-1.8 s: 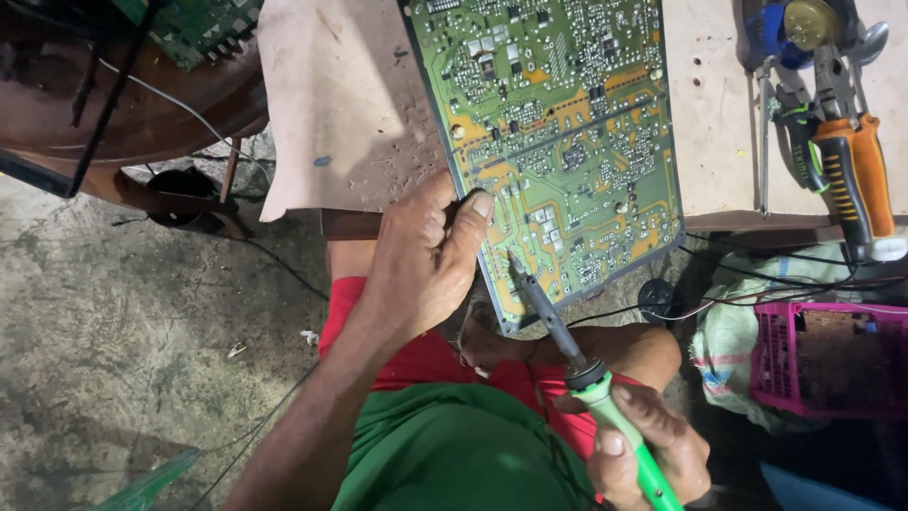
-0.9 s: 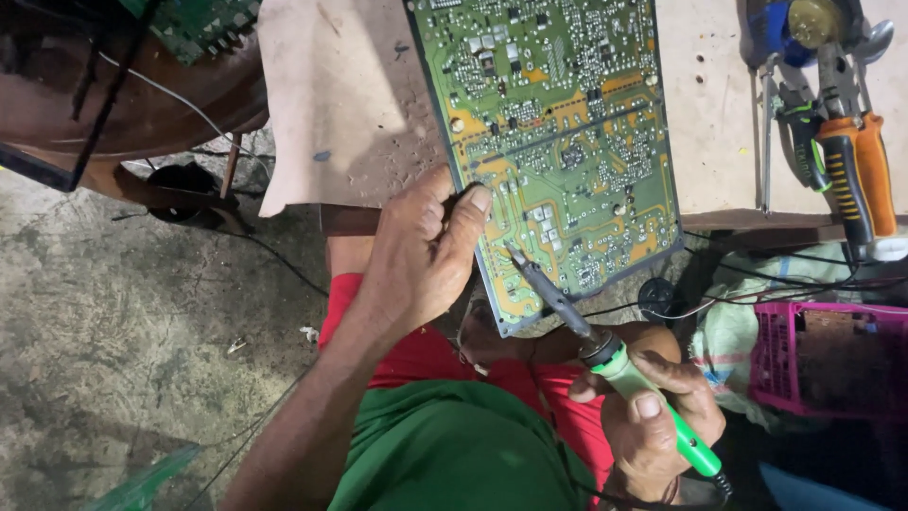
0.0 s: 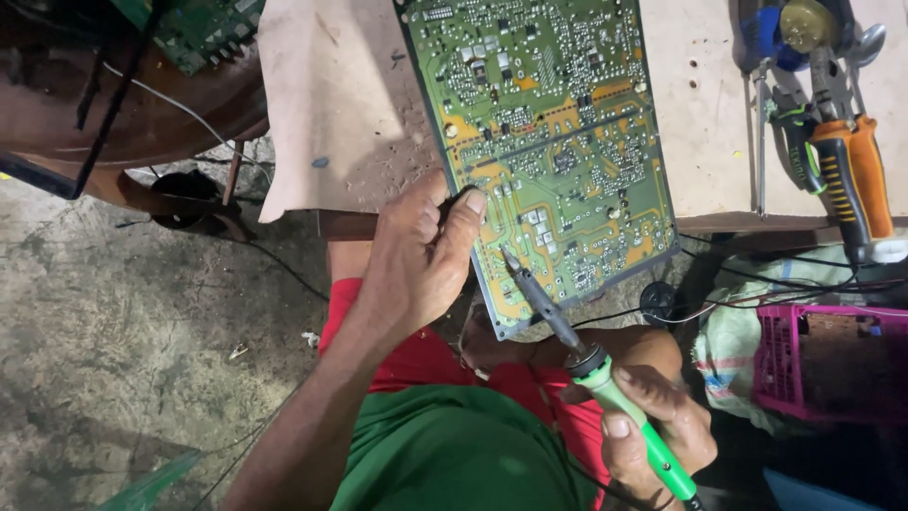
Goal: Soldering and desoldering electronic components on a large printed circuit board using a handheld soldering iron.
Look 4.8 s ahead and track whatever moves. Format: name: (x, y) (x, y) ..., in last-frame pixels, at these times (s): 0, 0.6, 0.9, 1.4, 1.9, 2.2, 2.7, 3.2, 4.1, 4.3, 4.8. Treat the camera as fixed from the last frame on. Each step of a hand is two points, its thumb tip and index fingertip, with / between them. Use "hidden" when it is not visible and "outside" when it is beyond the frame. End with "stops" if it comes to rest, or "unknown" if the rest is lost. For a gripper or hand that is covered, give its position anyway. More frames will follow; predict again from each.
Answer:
large green circuit board: (542, 135) (542, 136) (542, 138) (539, 142) (538, 136) (542, 141) (549, 151) (561, 169) (562, 194) (559, 178) (652, 171)
green-handled soldering iron: (590, 368) (587, 365) (593, 365) (588, 374) (602, 350) (607, 350) (635, 365) (673, 371) (605, 347) (636, 347) outside
left hand: (479, 200)/(490, 213) (480, 197)/(492, 212) (478, 197)/(494, 202) (475, 201)/(478, 226) (476, 197)/(468, 229) (478, 198)/(490, 212) (472, 243)/(480, 218) (527, 271)/(497, 198) (526, 303)/(540, 278) (552, 296)/(564, 273) (647, 289)/(630, 214)
right hand: (613, 412)/(623, 372) (608, 411)/(617, 370) (620, 406)/(626, 368) (614, 418)/(625, 377) (640, 394)/(634, 363) (644, 389)/(636, 356) (676, 415)/(677, 380) (718, 418)/(705, 376) (567, 392)/(593, 380) (611, 389)/(619, 358) (785, 414)/(905, 432)

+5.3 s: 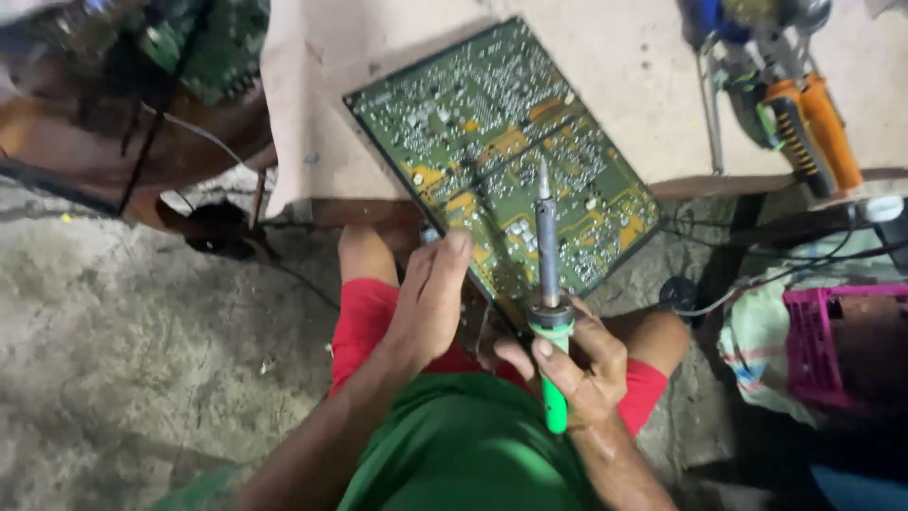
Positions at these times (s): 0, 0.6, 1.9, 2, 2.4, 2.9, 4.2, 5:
green-handled soldering iron: (550, 317) (606, 372) (599, 329) (603, 324) (603, 316) (588, 345) (537, 369) (539, 365)
left hand: (465, 237)/(445, 285) (475, 237)/(482, 250) (477, 241)/(470, 213) (478, 241)/(466, 216) (468, 226)/(472, 257) (474, 233)/(479, 238) (473, 232)/(480, 246) (469, 229)/(475, 252)
right hand: (528, 343)/(550, 339) (613, 417)/(639, 396) (633, 350)/(627, 331) (637, 339)/(629, 327) (634, 329)/(627, 320) (618, 368)/(611, 354) (534, 405)/(552, 381) (540, 403)/(556, 377)

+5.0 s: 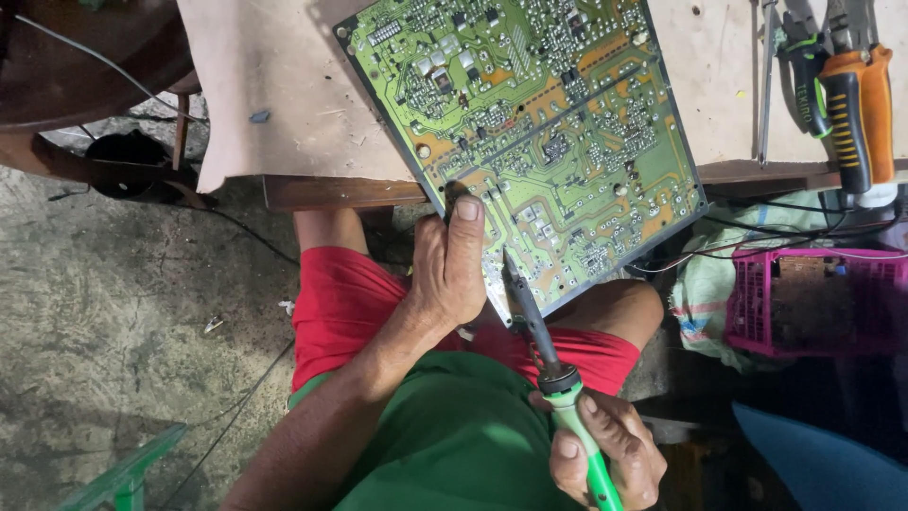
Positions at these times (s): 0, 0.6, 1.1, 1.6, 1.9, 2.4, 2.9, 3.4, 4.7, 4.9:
green-handled soldering iron: (562, 386) (554, 385) (556, 385) (556, 382) (574, 383) (555, 379) (559, 376) (564, 378) (576, 376) (578, 363)
left hand: (479, 218)/(481, 243) (470, 207)/(463, 255) stops
right hand: (563, 431)/(582, 402) (554, 433)/(577, 407) (560, 433)/(580, 404) (561, 427)/(577, 403) (576, 429)/(596, 402) (559, 428)/(578, 398) (569, 411)/(579, 406) (578, 402)/(588, 397) (596, 422)/(608, 391) (609, 375)/(588, 385)

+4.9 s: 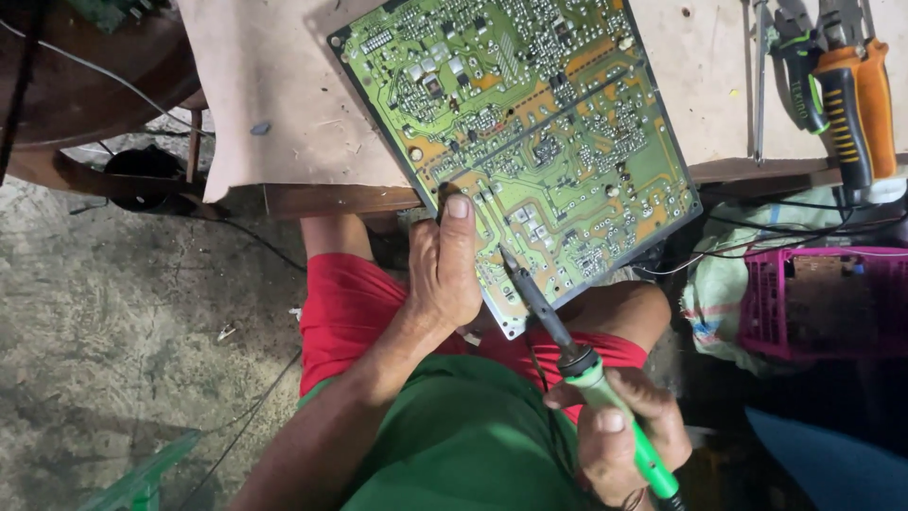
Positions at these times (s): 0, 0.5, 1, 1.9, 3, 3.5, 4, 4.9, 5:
large green circuit board: (519, 139) (526, 134) (546, 135) outside (499, 102) (490, 111) (551, 62) (795, 53) outside
green-handled soldering iron: (580, 366) (622, 349) (593, 301) outside (507, 282) (562, 361) (635, 355) (739, 387) (735, 377)
left hand: (461, 210)/(455, 260) (463, 213)/(454, 268) (487, 265)/(517, 242) (622, 150)/(638, 37) (426, 279)/(400, 225) (435, 274)/(412, 210) (351, 138)/(375, 41) unknown
right hand: (612, 378)/(591, 389) (607, 447)/(629, 377) (562, 335)/(589, 315) (792, 223)/(905, 164) (503, 314)/(503, 297) (559, 416)/(588, 390) (650, 372)/(633, 354) (747, 400)/(788, 416) (753, 361)/(781, 401)

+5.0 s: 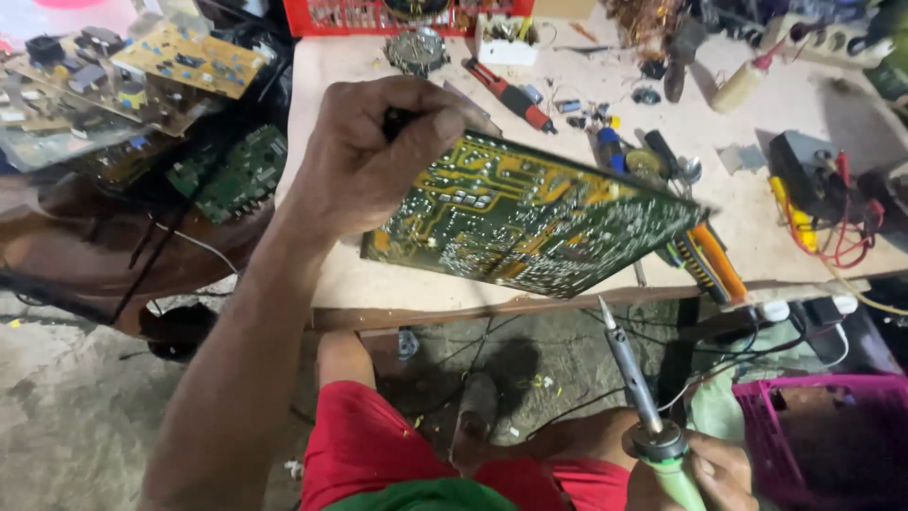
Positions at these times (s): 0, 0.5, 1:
large green circuit board: (525, 210) (469, 208) (452, 212)
green-handled soldering iron: (660, 444) (636, 363) (679, 251)
left hand: (460, 119)/(483, 130) (405, 146)/(436, 143) (389, 149)/(428, 147)
right hand: (669, 429)/(697, 460) (623, 405)/(671, 369) (719, 274)/(729, 235)

